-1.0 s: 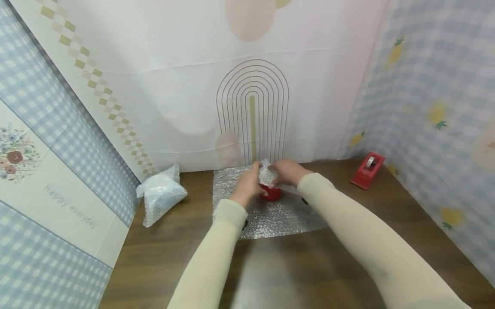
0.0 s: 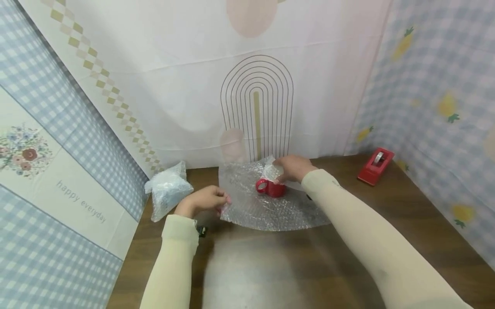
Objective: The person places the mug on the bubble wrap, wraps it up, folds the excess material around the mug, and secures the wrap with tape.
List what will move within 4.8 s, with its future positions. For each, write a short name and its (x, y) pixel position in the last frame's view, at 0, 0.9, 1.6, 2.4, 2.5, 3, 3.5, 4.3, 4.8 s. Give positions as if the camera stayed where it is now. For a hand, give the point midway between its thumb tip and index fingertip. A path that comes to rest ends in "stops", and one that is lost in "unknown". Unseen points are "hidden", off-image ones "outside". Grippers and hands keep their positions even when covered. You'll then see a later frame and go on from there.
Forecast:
bubble wrap sheet: (268, 199) (280, 189) (282, 190) (276, 188) (276, 188) (271, 186) (284, 189) stops
left hand: (232, 203) (269, 162) (270, 175) (238, 171) (236, 170) (243, 169) (276, 168) (275, 175) (273, 175)

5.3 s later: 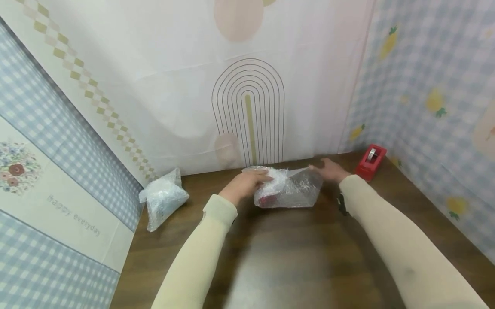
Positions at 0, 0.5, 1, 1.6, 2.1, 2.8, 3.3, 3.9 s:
bubble wrap sheet: (285, 188) (285, 187) (282, 185) (275, 192) (276, 191) (273, 189) stops
left hand: (269, 182) (271, 181) (274, 182) (266, 172) (267, 183) (261, 180) (261, 181) (265, 181)
right hand: (312, 165) (317, 169) (295, 157) (269, 175) (270, 176) (270, 178) (269, 178) (270, 173)

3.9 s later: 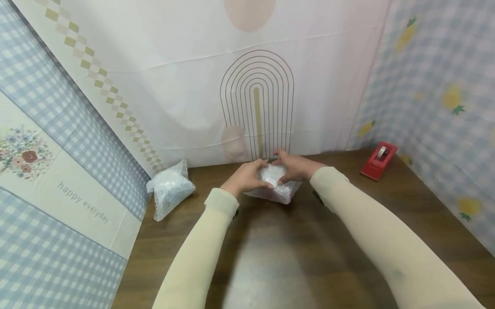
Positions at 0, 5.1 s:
right hand: (277, 168) (373, 162)

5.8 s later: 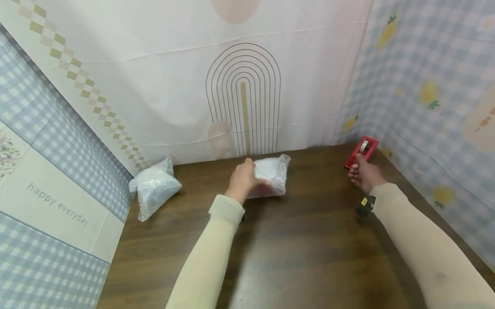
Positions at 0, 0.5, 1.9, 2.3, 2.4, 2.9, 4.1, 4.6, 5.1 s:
clear tape strip: (360, 153) (359, 155) (349, 165) (324, 153) (317, 150) (258, 150) (257, 164) (261, 167) hidden
right hand: (356, 160) (353, 165) (345, 172) unknown

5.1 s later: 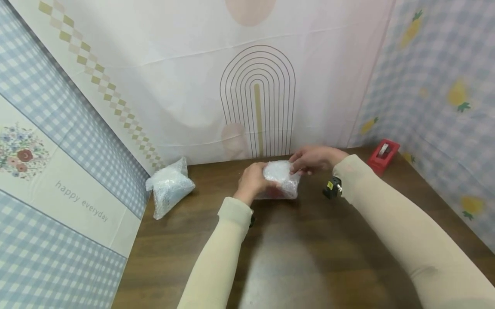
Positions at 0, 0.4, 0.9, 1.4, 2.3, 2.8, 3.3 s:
right hand: (291, 167) (301, 171) (299, 182) (295, 183) (297, 186) (314, 168) (390, 154)

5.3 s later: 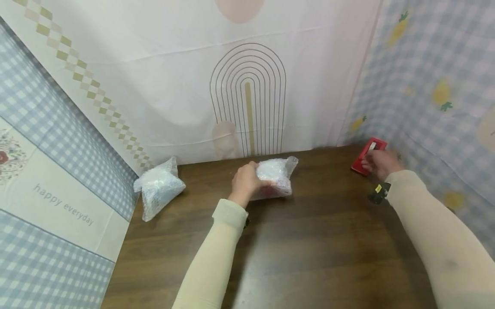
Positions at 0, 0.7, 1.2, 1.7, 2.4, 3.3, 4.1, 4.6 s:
clear tape strip: hidden hidden (370, 153) (366, 158) (366, 159) (335, 161) (265, 162) (265, 164)

